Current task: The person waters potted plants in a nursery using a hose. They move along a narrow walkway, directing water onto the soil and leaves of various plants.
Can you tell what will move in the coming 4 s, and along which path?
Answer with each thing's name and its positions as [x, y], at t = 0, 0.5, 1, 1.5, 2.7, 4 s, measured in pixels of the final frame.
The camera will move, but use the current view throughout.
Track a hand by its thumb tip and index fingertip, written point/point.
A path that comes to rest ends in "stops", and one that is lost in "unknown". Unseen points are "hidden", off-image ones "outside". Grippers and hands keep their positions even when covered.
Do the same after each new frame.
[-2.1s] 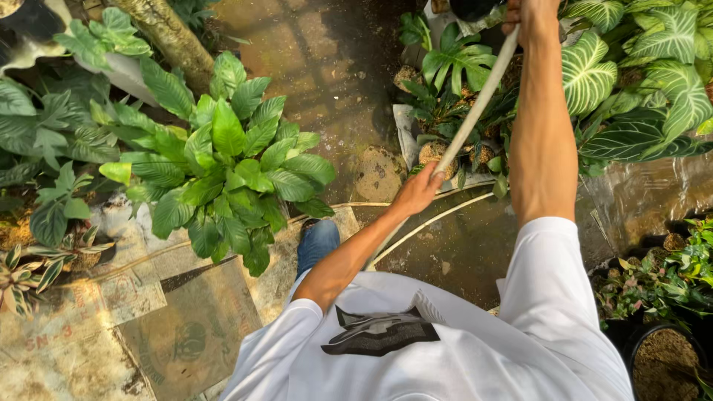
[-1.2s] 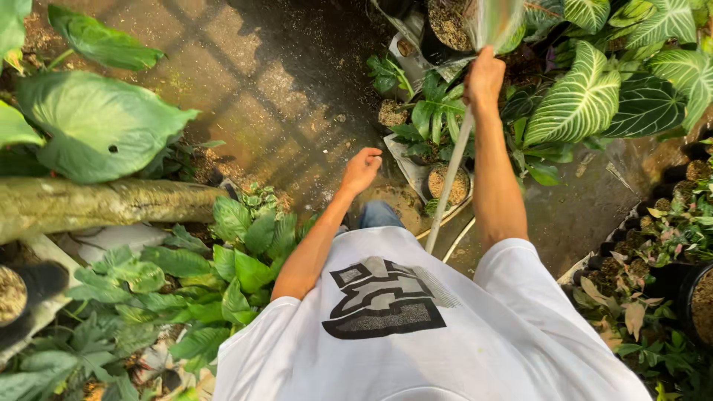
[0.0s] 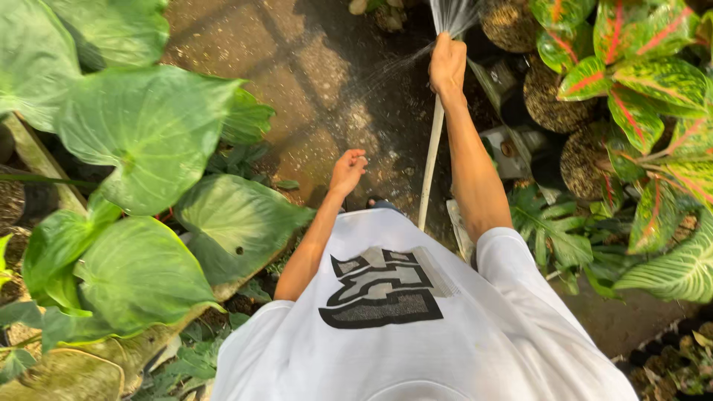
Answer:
cream garden hose: [432, 150] [390, 124] [407, 107] [421, 110] [428, 111] [502, 139]
left hand: [366, 157]/[366, 150] [361, 152]/[361, 143] [359, 149]/[360, 142] [364, 150]/[364, 143] [424, 142]/[424, 133] [489, 195]/[483, 179]
right hand: [445, 26]/[436, 60] outside outside outside outside outside/[518, 32]

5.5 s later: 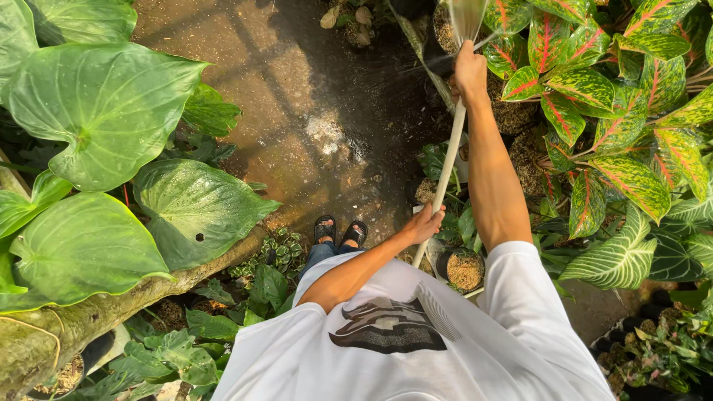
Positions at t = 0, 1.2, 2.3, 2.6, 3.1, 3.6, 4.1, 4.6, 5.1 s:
cream garden hose: [451, 156] [407, 154] [461, 235] [472, 250] [488, 260] [478, 237] [500, 247] [473, 227] [524, 297]
left hand: [444, 211]/[444, 208] [414, 202]/[413, 203] [459, 280]/[457, 278] [473, 291]/[471, 288] [484, 300]/[482, 303] [469, 258]/[476, 259] [489, 258]/[494, 265] [472, 215]/[479, 216] [524, 293]/[521, 291]
right hand: [467, 34]/[454, 63] [396, 20]/[393, 63] [467, 125]/[456, 154] [477, 143]/[467, 173] [500, 157]/[488, 189] [490, 146]/[480, 175] [542, 157]/[518, 179] [506, 131]/[488, 158] [580, 226]/[562, 235]

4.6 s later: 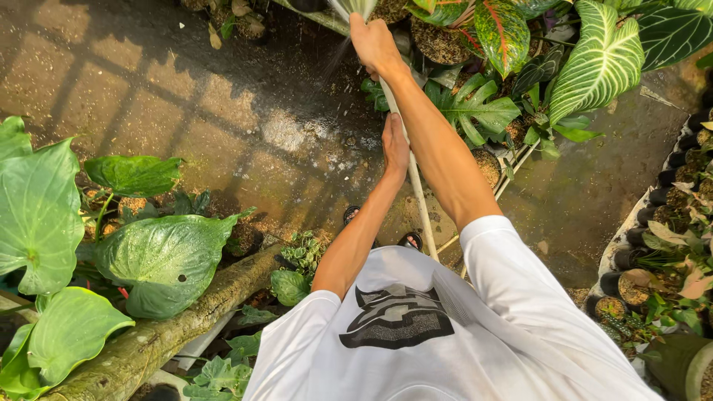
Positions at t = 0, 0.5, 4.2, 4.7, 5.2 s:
cream garden hose: [401, 125] [497, 159] [597, 199] [515, 264] [486, 351]
left hand: [395, 114]/[409, 111] [495, 156]/[499, 156] [487, 280]/[476, 276] [461, 354]/[459, 353] outside
right hand: [355, 11]/[362, 50] [500, 54]/[493, 75] unknown

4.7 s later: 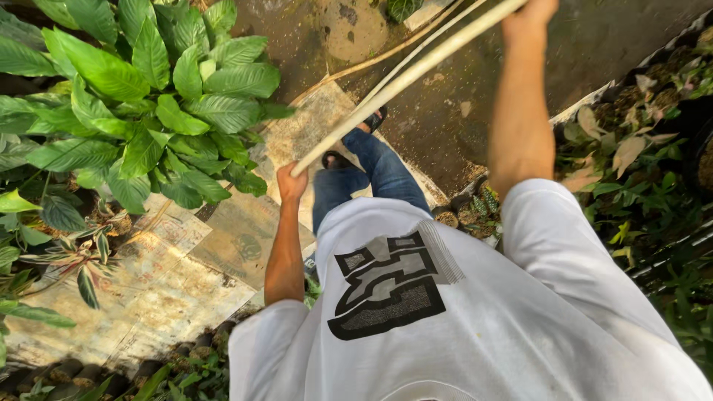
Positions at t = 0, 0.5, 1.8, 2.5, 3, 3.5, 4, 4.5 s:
cream garden hose: [407, 78] [330, 163] [407, 177] [411, 174] [431, 164] [449, 183] [426, 181] [483, 162]
left hand: [305, 162]/[304, 162] [261, 243]/[260, 246] [385, 243]/[377, 253] [394, 240]/[387, 251] [412, 228]/[402, 235] [427, 241]/[413, 253] [409, 242]/[399, 254] [446, 221]/[427, 226]

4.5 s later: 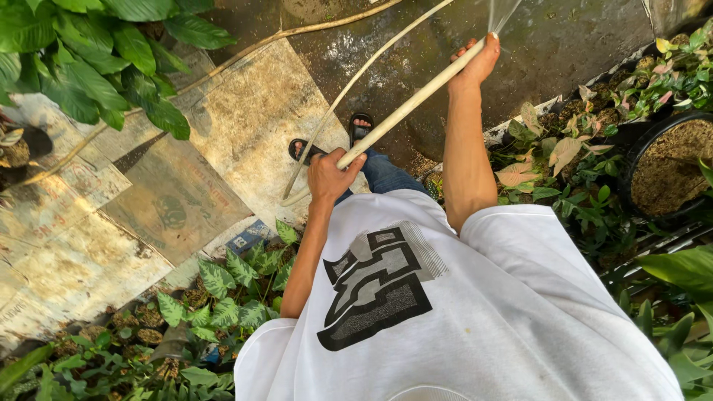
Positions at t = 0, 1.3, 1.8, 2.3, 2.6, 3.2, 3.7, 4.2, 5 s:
cream garden hose: [412, 102] [429, 95] [405, 71] [374, 98] [389, 177] [405, 198] [345, 226] [280, 245] [242, 230]
left hand: [365, 156]/[346, 164] [373, 145]/[355, 157] [353, 132]/[341, 148] [310, 145]/[295, 152] [330, 188]/[317, 182] [345, 195]/[334, 185] [303, 213]/[304, 199] [239, 222]/[237, 207] [176, 196]/[161, 181]
right hand: [495, 33]/[489, 36] [519, 44]/[516, 45] unknown

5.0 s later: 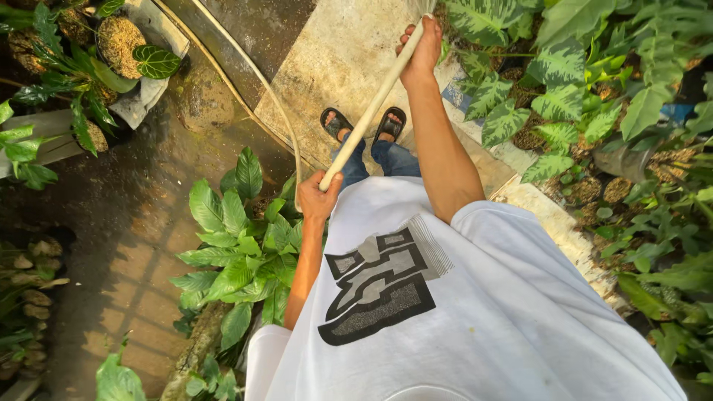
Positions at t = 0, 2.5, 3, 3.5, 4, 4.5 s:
cream garden hose: [374, 106] outside outside outside [258, 11] [213, 30]
left hand: [338, 173]/[329, 187] [252, 96]/[261, 103] [239, 100]/[251, 104] [261, 108]/[270, 113] [264, 121]/[271, 126] [250, 138]/[259, 143]

